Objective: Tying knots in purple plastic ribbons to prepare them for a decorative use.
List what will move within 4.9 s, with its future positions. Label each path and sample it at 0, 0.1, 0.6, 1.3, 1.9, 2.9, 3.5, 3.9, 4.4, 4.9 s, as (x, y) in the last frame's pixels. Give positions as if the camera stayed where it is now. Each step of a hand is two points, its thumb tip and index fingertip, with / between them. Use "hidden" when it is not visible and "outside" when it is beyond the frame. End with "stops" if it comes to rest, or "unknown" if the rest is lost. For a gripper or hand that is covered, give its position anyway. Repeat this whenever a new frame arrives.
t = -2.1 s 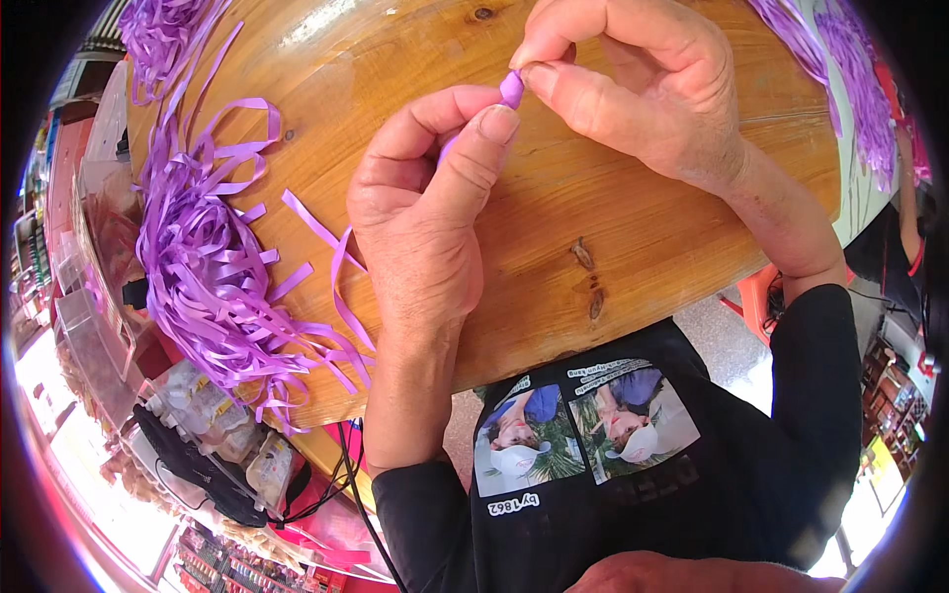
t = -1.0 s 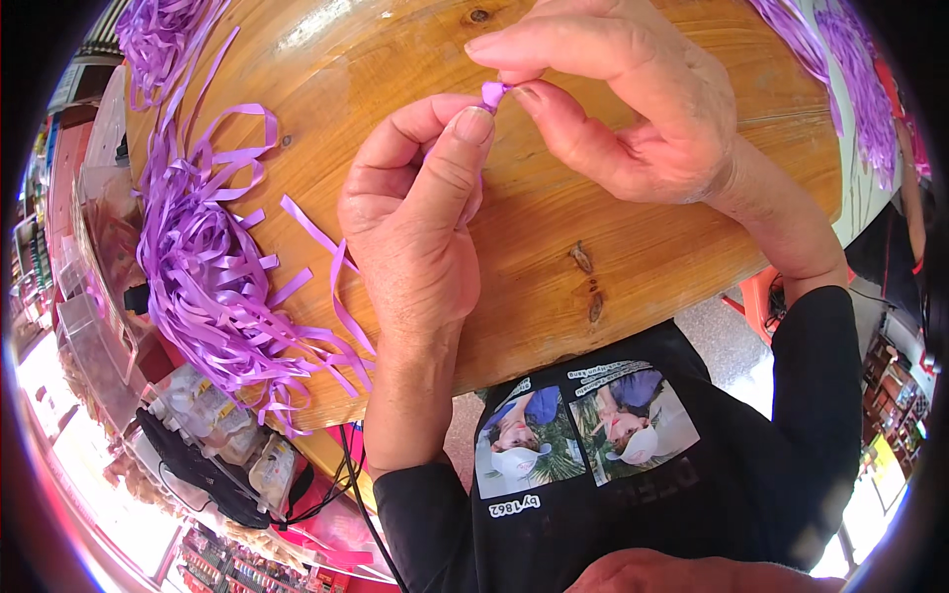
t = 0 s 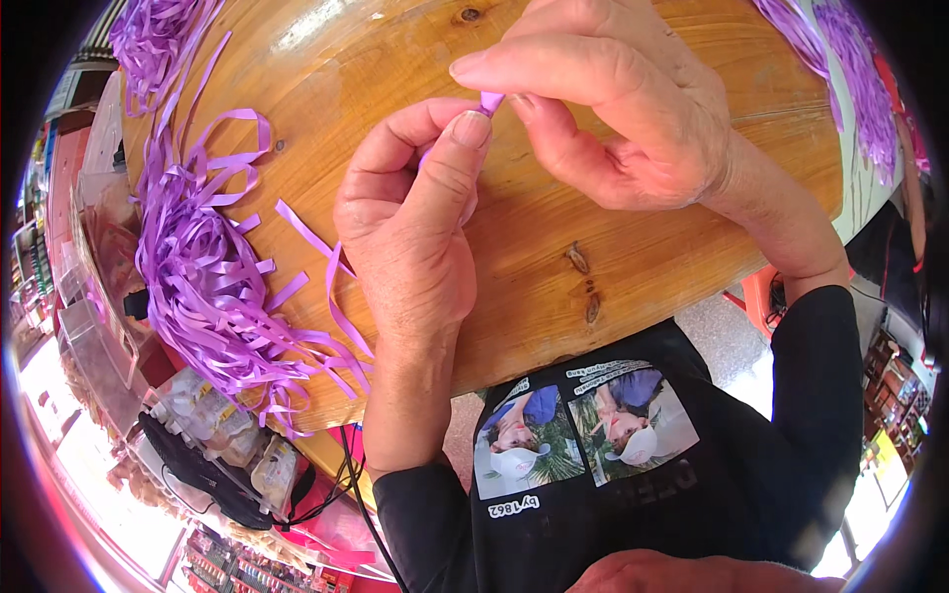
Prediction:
purple ribbon: (489, 102) (492, 103) (487, 97) (413, 166) (428, 103) (428, 185) (566, 148) (494, 202) (481, 196) (498, 198)
left hand: (462, 124)/(462, 99) (466, 125)/(465, 99) (460, 118)/(457, 99) (456, 122)/(447, 106) (399, 141)/(388, 128) (133, 353)/(140, 348) (500, 175)/(503, 170) (477, 156)/(440, 108) (544, 159)/(537, 142) (557, 178)/(557, 152)
right hand: (553, 78)/(502, 50) (550, 75)/(502, 51) (520, 11)/(488, 11) (528, 69)/(504, 59) (518, 120)/(453, 47) (695, 106)/(663, 88) (703, 119)/(677, 80) (609, 149)/(576, 134) (670, 97)/(657, 54) (620, 172)/(592, 123)

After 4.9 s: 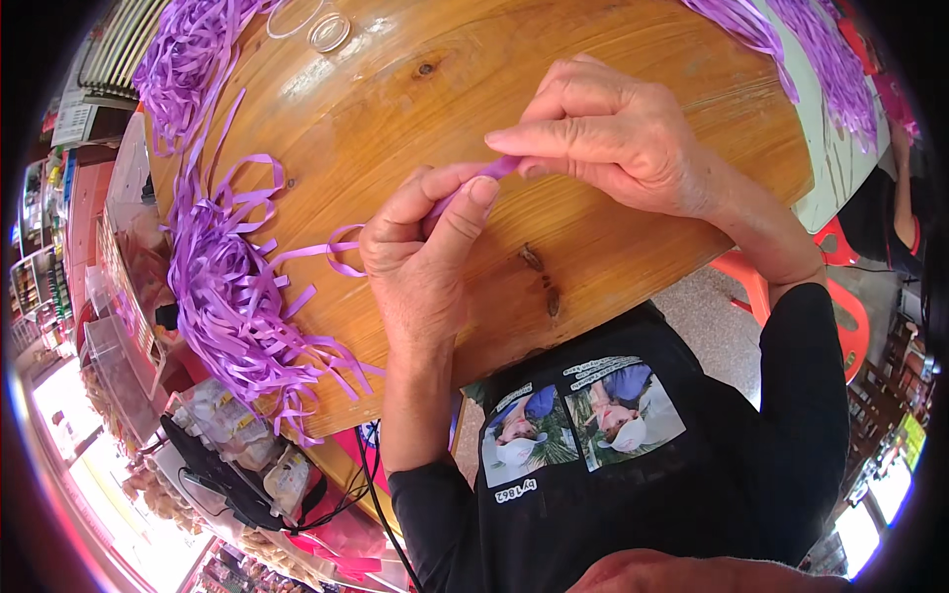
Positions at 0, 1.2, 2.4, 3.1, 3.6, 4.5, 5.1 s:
purple ribbon: (442, 208) (476, 147) (465, 206) (364, 243) (448, 165) (457, 161) (461, 163)
left hand: (486, 188)/(484, 168) (480, 177)/(469, 158) (497, 182)/(486, 168) (478, 177)/(479, 162) (460, 169)/(455, 159) (450, 178)/(451, 160) (458, 174)/(459, 156)
right hand: (541, 176)/(498, 140) (513, 173)/(473, 154) (524, 168)/(499, 156) (504, 151)/(485, 144) (498, 133)/(486, 129) (482, 145)/(478, 146) (510, 161)/(495, 142)

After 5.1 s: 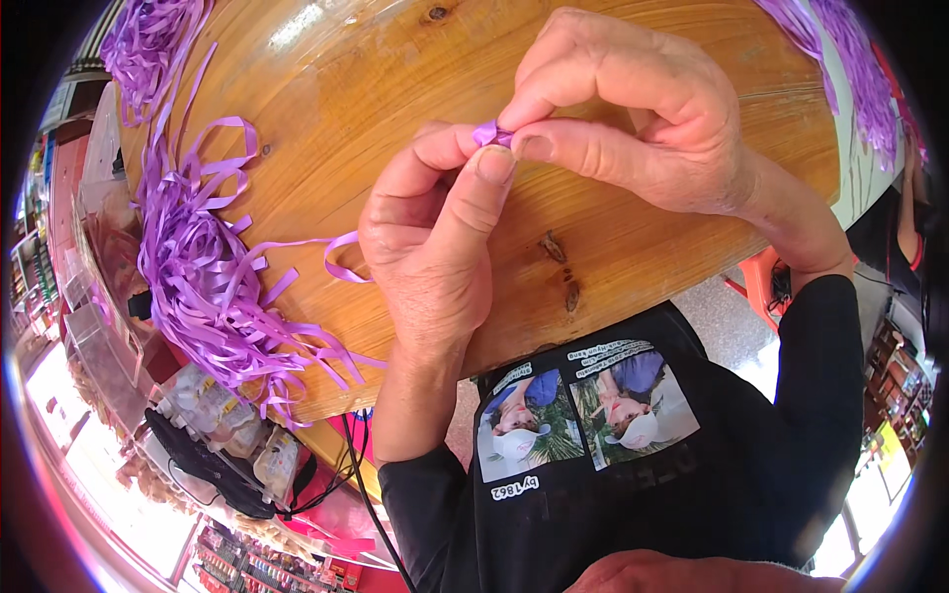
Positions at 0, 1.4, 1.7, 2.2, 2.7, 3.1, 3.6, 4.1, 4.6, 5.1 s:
purple ribbon: (488, 135) (460, 186) (448, 190) (450, 191) (414, 203) (413, 197) (431, 198) (410, 201) (373, 203) (393, 207)
left hand: (484, 149)/(484, 124) (510, 165)/(498, 140) (485, 156)/(484, 138) (500, 161)/(496, 147) (471, 160)/(464, 159) (463, 157)/(457, 156) (482, 158)/(476, 157) (457, 162)/(451, 162) (415, 160)/(402, 159) (443, 147)/(433, 151)
right hand: (553, 138)/(540, 113) (548, 115)/(548, 110) (536, 108)/(525, 88) (543, 135)/(515, 115) (566, 135)/(540, 116) (539, 143)/(486, 76) (541, 152)/(497, 108) (559, 73)/(540, 53) (564, 39)/(557, 15) (537, 141)/(512, 122)

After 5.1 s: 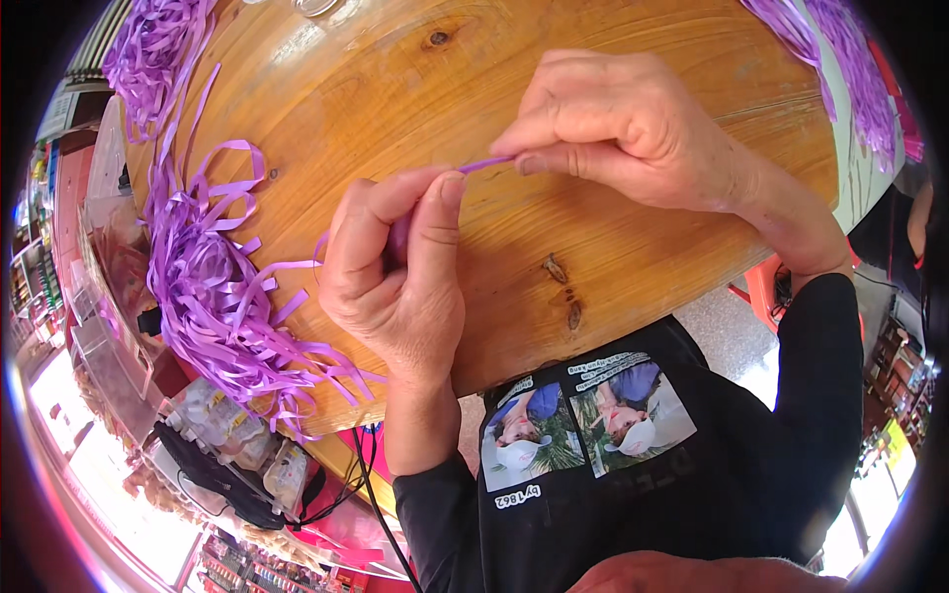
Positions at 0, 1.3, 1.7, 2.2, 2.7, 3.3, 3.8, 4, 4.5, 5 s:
purple ribbon: (400, 234) (443, 212) (471, 159) (495, 179) (445, 200) (482, 164) (466, 148) stops
left hand: (446, 176)/(437, 180) (486, 171)/(472, 166) (473, 175)/(474, 160) (498, 181)/(491, 157) (482, 162)/(470, 152) (471, 187)/(468, 156) (459, 176)/(460, 150) (466, 177)/(463, 147) stops
right hand: (536, 167)/(512, 150) (521, 162)/(487, 134) (514, 165)/(483, 144) (578, 176)/(528, 139) (547, 158)/(533, 143) (523, 185)/(502, 163) (556, 214)/(537, 180) (521, 187)/(498, 143) (526, 180)/(499, 159) (496, 137)/(480, 107)

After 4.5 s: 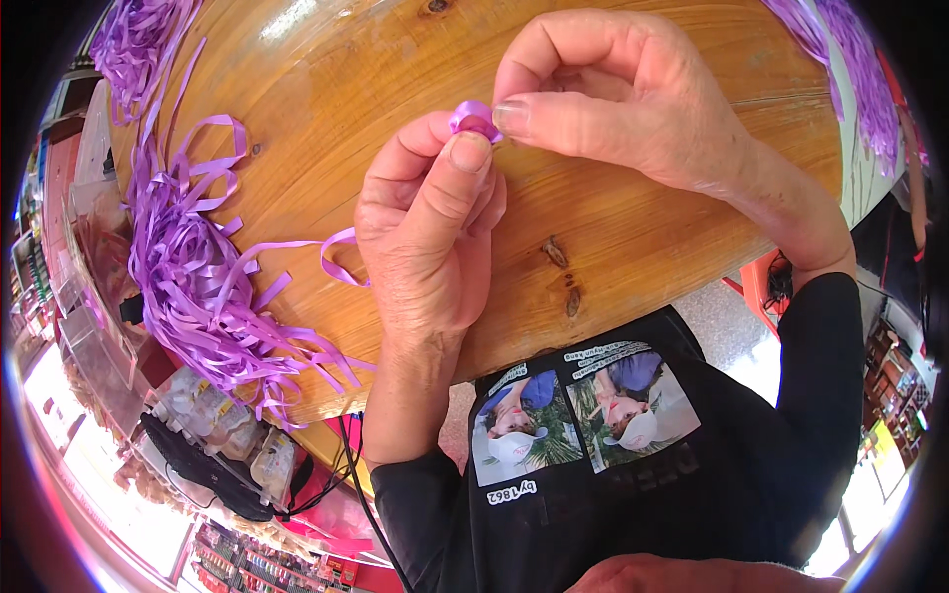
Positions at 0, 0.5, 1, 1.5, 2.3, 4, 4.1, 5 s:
purple ribbon: (473, 119) (474, 117) (484, 132) (482, 137) (519, 147) (523, 139) (523, 139) (447, 194)
left hand: (466, 147)/(464, 116) (471, 150)/(468, 119) (458, 155)/(480, 131) (460, 156)/(491, 125) (498, 161)/(507, 134) (516, 170)/(511, 132) (518, 171)/(510, 132) (497, 159)/(492, 136)
right hand: (538, 154)/(506, 130) (506, 104)/(486, 72) (536, 161)/(494, 132) (530, 133)/(504, 102) (544, 135)/(521, 107) (572, 120)/(567, 103) (572, 121)/(566, 104) (586, 142)/(552, 95)

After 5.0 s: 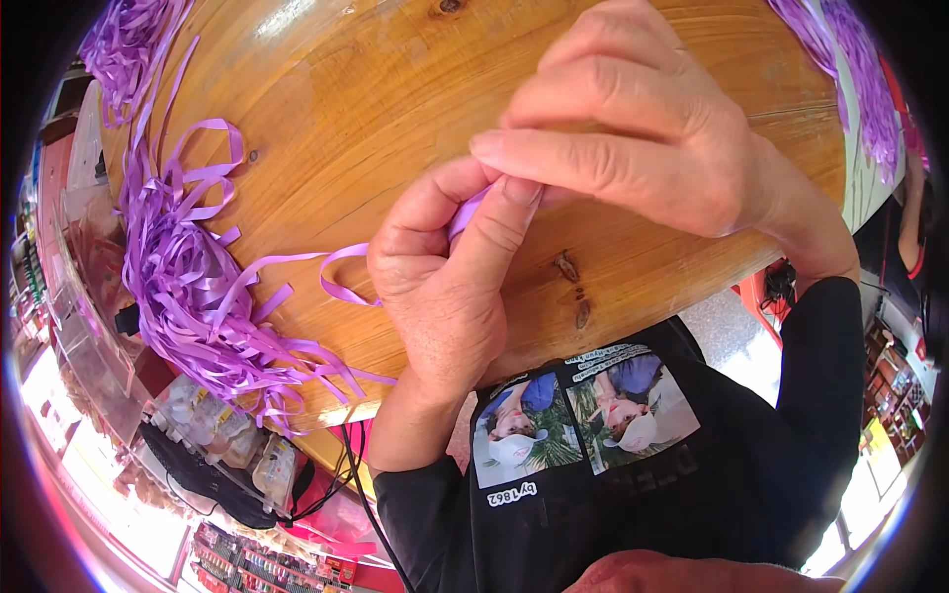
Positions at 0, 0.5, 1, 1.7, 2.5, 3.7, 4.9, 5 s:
purple ribbon: (466, 215) (433, 222) (427, 212) (446, 220) (441, 184) (419, 345) (506, 211) (505, 192)
left hand: (516, 177)/(510, 151) (501, 184)/(484, 167) (487, 175)/(475, 156) (512, 184)/(504, 172) (410, 254)/(391, 224) (390, 390)/(379, 347) (225, 436)/(234, 398) (211, 416)/(223, 390)
right hand: (614, 167)/(583, 116) (624, 140)/(595, 108) (580, 176)/(531, 105) (574, 168)/(563, 134) unknown

